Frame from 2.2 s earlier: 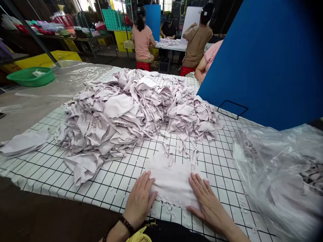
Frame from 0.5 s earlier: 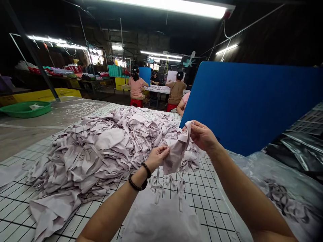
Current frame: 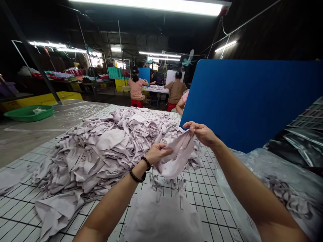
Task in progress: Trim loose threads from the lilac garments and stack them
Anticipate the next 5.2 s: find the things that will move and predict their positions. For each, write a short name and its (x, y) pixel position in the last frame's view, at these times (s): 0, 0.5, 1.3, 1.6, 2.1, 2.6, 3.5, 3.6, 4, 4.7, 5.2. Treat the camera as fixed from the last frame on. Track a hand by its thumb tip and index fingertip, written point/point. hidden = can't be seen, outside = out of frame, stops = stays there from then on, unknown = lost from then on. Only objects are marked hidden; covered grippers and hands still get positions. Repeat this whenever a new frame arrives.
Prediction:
lilac camisole bra with thin straps: (177, 155) (173, 156) (163, 176) (168, 162) (168, 152) (166, 161) (165, 180) (165, 180) (168, 172) (169, 160) (165, 171)
left hand: (173, 150)/(172, 150) (163, 146)/(165, 139) (147, 188)/(147, 193) (144, 155)/(142, 157) (144, 138)/(142, 138) (143, 155)/(145, 156) (153, 176)/(153, 166) (152, 175)/(152, 168) (154, 159)/(150, 163) (150, 162)/(151, 154) (145, 173)/(144, 169)
right hand: (193, 132)/(194, 134) (191, 148)/(188, 152) (184, 182)/(179, 182) (190, 156)/(190, 152) (192, 151)/(192, 147) (185, 155)/(187, 154) (178, 177)/(177, 172) (178, 176)/(179, 173) (182, 157)/(185, 160) (189, 151)/(188, 151) (184, 183)/(186, 179)

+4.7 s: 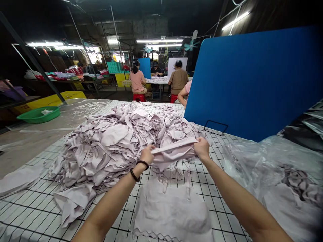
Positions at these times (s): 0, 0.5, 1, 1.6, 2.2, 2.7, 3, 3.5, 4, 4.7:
lilac camisole bra with thin straps: (173, 153) (170, 164) (172, 163) (164, 159) (174, 146) (156, 135) (171, 133) (182, 139) (180, 139) (182, 122)
left hand: (154, 156)/(155, 148) (150, 167)/(149, 163) (167, 159)/(169, 157) (179, 133)/(174, 136) (166, 113)/(162, 114) (150, 99)/(148, 103) (145, 131)/(140, 128) (148, 136)/(143, 133) (150, 130)/(143, 129) (159, 120)/(158, 116)
right hand: (194, 143)/(193, 142) (190, 175)/(192, 170) (186, 156)/(186, 156) (181, 140)/(181, 137) (188, 141)/(181, 146) (181, 152)/(181, 152) (202, 129)/(198, 128) (218, 123)/(212, 122) (216, 130)/(219, 130) (211, 107)/(213, 104)

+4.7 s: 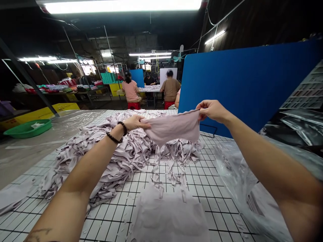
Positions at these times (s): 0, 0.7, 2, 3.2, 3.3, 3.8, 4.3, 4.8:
lilac camisole bra with thin straps: (173, 127) (172, 140) (170, 215) (170, 219) (170, 219) (170, 215) (170, 213) (173, 215)
left hand: (151, 127)/(150, 123) (147, 128)/(148, 128) (131, 223)/(142, 223) (198, 210)/(197, 200) (196, 208)/(195, 199) (195, 208)/(194, 197) (182, 183)/(179, 175) (187, 186)/(187, 189)
right hand: (196, 113)/(197, 110) (194, 134)/(194, 132) outside/(202, 240) (183, 175)/(181, 174) (183, 175)/(182, 174) (183, 161)/(183, 164) (183, 169)/(179, 169) (188, 177)/(182, 178)

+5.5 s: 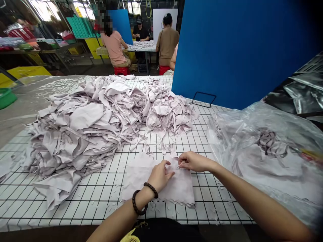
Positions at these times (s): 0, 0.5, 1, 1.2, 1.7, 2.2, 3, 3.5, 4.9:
lilac camisole bra with thin straps: (159, 180) (159, 181) (159, 182) (159, 182) (159, 181) (158, 185) (149, 183) (152, 183) (159, 183)
left hand: (176, 173)/(172, 168) (172, 171)/(170, 170) (173, 170)/(171, 172) (173, 172)/(170, 171) (172, 173)/(172, 173) (153, 169)/(155, 164) (136, 150)/(140, 151) (126, 144)/(129, 142) (144, 171)/(142, 165)
right hand: (180, 167)/(181, 168) (176, 168)/(175, 170) (173, 169)/(173, 170) (176, 168)/(173, 167) (178, 145)/(181, 145) (142, 141)/(141, 142) (141, 143)/(139, 141) (138, 146)/(140, 146) (145, 165)/(145, 165)

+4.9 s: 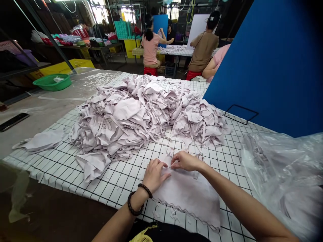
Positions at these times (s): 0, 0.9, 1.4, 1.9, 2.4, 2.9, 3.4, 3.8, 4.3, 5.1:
lilac camisole bra with thin straps: hidden hidden hidden hidden hidden hidden hidden hidden (126, 129) (167, 155)
left hand: (170, 173)/(167, 167) (171, 173)/(170, 171) (171, 174)/(169, 171) (170, 175)/(170, 166) (170, 175)/(173, 165) (170, 175)/(172, 165) (171, 176)/(172, 164) (171, 176)/(171, 165) (152, 164)/(152, 156) (149, 152)/(151, 152)
right hand: (172, 168)/(172, 167) (176, 172)/(174, 171) (173, 171)/(171, 170) (169, 144)/(171, 144) (170, 146)/(172, 143) (175, 148)/(175, 150) (170, 148)/(169, 145) (170, 148)/(170, 143) (130, 129)/(132, 131) (221, 129)/(220, 127)

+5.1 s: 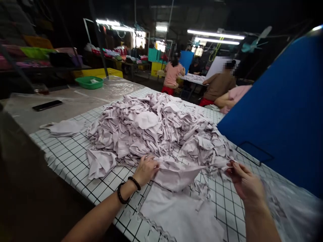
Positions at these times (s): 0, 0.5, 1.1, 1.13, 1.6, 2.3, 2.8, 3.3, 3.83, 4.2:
lilac camisole bra with thin straps: (174, 175) (173, 163) (170, 168) (169, 168) (181, 167) (181, 158) (186, 154) (178, 161) (208, 156) (213, 134)
left hand: (158, 167)/(159, 167) (162, 141)/(160, 142) (174, 154)/(170, 155) (175, 155)/(171, 156) (169, 173)/(170, 167) (165, 145)/(164, 145) (158, 148)/(157, 145) (173, 139)/(175, 138) (202, 135)/(203, 126) (221, 158)/(207, 140)
right hand: (236, 165)/(234, 163) (245, 164)/(243, 162) (173, 176)/(177, 152) (170, 177)/(173, 151) (197, 154)/(201, 156) (202, 163)/(202, 162) (218, 161)/(217, 158) (199, 176)/(196, 163) (237, 136)/(228, 125) (230, 119)/(228, 112)

